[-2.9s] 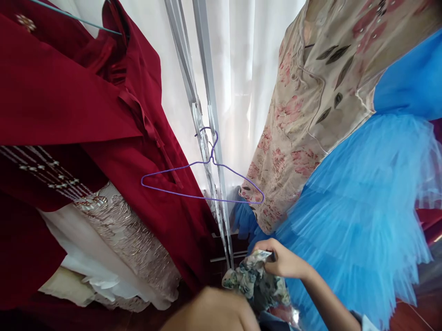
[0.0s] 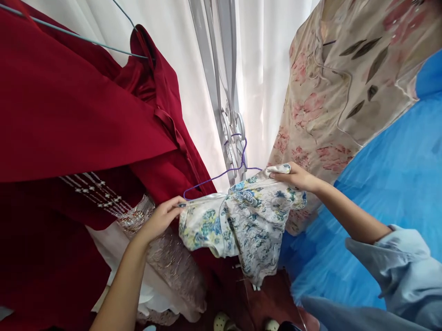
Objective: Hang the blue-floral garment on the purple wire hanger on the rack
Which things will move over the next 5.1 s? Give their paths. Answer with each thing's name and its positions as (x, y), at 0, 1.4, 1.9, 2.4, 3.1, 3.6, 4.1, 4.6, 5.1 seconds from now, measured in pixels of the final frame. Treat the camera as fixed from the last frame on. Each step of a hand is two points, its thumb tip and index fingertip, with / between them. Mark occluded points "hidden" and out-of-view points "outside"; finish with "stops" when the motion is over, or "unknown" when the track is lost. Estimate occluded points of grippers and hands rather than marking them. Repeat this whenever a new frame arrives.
blue-floral white garment: (245, 221) (234, 262) (232, 249) (231, 237) (252, 219) (252, 229) (245, 230) (252, 231) (249, 226)
right hand: (271, 177)/(270, 180) (296, 299)/(290, 302) (262, 271)/(258, 261) (251, 255)/(253, 255) (266, 269)/(271, 274) (256, 218)/(258, 221) (244, 184)/(245, 186) (252, 191)/(252, 194) (247, 189)/(247, 192)

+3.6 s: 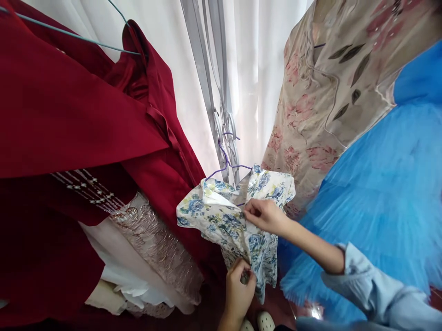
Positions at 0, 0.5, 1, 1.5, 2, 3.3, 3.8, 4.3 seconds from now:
blue-floral white garment: (242, 225) (235, 226) (240, 226) (237, 222) (228, 222) (235, 223) (248, 220) (246, 256)
left hand: (247, 272)/(248, 277) (238, 262)/(239, 259) (234, 184)/(231, 187) (228, 176)/(229, 182) (195, 176)/(198, 180) (183, 205)/(187, 201) unknown
right hand: (245, 215)/(247, 217) (234, 182)/(235, 184) (242, 189)/(242, 191) (237, 187)/(237, 189) (235, 212)/(237, 215) (242, 242)/(242, 243) (244, 240)/(245, 243) unknown

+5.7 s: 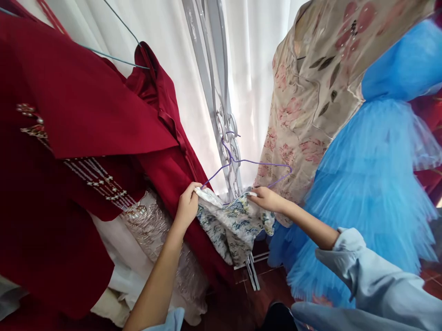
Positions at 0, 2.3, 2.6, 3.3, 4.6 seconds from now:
blue-floral white garment: (233, 225) (208, 245) (233, 225) (232, 226) (239, 207)
right hand: (248, 197)/(253, 205) (224, 273)/(215, 239) (261, 263)/(257, 251) (253, 234)/(249, 228) (249, 229)/(254, 237)

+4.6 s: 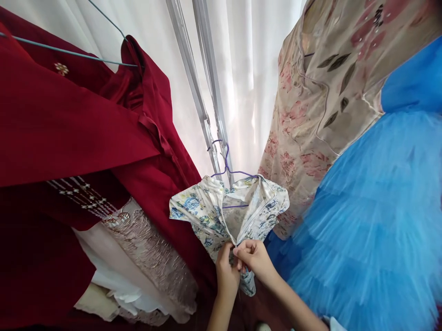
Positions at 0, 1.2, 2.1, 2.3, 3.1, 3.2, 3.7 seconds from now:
blue-floral white garment: (228, 221) (223, 220) (256, 275) (266, 292) (237, 247) (230, 245) (220, 230)
left hand: (237, 255)/(238, 252) (216, 186)/(219, 188) (257, 253)/(262, 258) (265, 265)/(265, 249) (184, 246)/(186, 247) (172, 239)/(176, 238) (185, 190)/(188, 185)
right hand: (233, 251)/(238, 259) (230, 202)/(234, 209) (249, 236)/(248, 260) (252, 263)/(251, 271) (258, 190)/(258, 193) (259, 191)/(261, 193) (257, 186)/(257, 189)

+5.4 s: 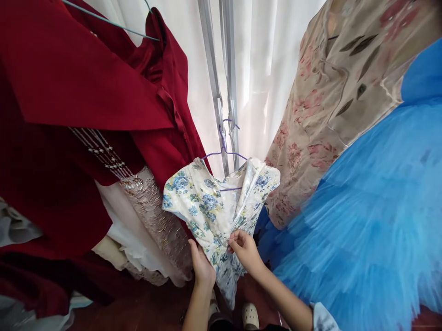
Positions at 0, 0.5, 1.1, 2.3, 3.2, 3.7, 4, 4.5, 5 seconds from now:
blue-floral white garment: (222, 216) (219, 208) (227, 209) (224, 187) (240, 246) (272, 216) (256, 213) (222, 196) (228, 195)
purple wire hanger: (225, 167) (225, 167) (225, 167) (225, 167) (225, 167) (225, 167) (225, 167) (219, 153) (214, 149)
left hand: (200, 234)/(213, 225) (207, 237)/(193, 229) (233, 243)/(232, 251) (191, 153)/(193, 157) (245, 224)/(247, 212) (237, 233)/(232, 236) (223, 232)/(224, 223) (171, 172)/(177, 170) (186, 160)/(189, 166)
right hand: (227, 239)/(231, 240) (231, 241)/(234, 252) (229, 189)/(229, 198) (228, 189)/(233, 197) (243, 216)/(238, 227) (288, 184)/(292, 186) (269, 155)/(272, 157) (257, 163)/(254, 165) (248, 159)/(253, 160)

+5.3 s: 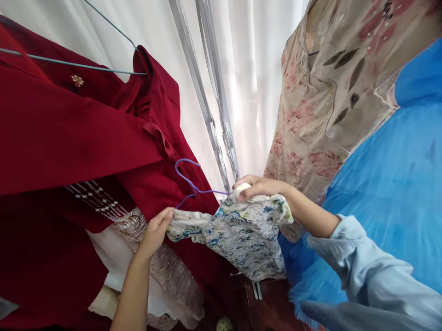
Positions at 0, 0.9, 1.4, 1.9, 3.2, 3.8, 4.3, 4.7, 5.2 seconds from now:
blue-floral white garment: (240, 230) (297, 323) outside (274, 287) (225, 240) (246, 224) (244, 225) (235, 247) (223, 258)
purple wire hanger: (199, 199) (264, 281) (257, 317) (265, 255) (234, 195) stops
left hand: (175, 213)/(178, 214) (203, 292)/(208, 276) (218, 253)/(224, 241) (271, 266)/(282, 266) unknown
right hand: (241, 202)/(241, 202) (319, 289)/(330, 275) (311, 323)/(320, 313) outside/(272, 325) (274, 195)/(269, 193) (249, 258)/(251, 257) (250, 257)/(252, 258) (247, 250)/(251, 248) (236, 256)/(239, 261)

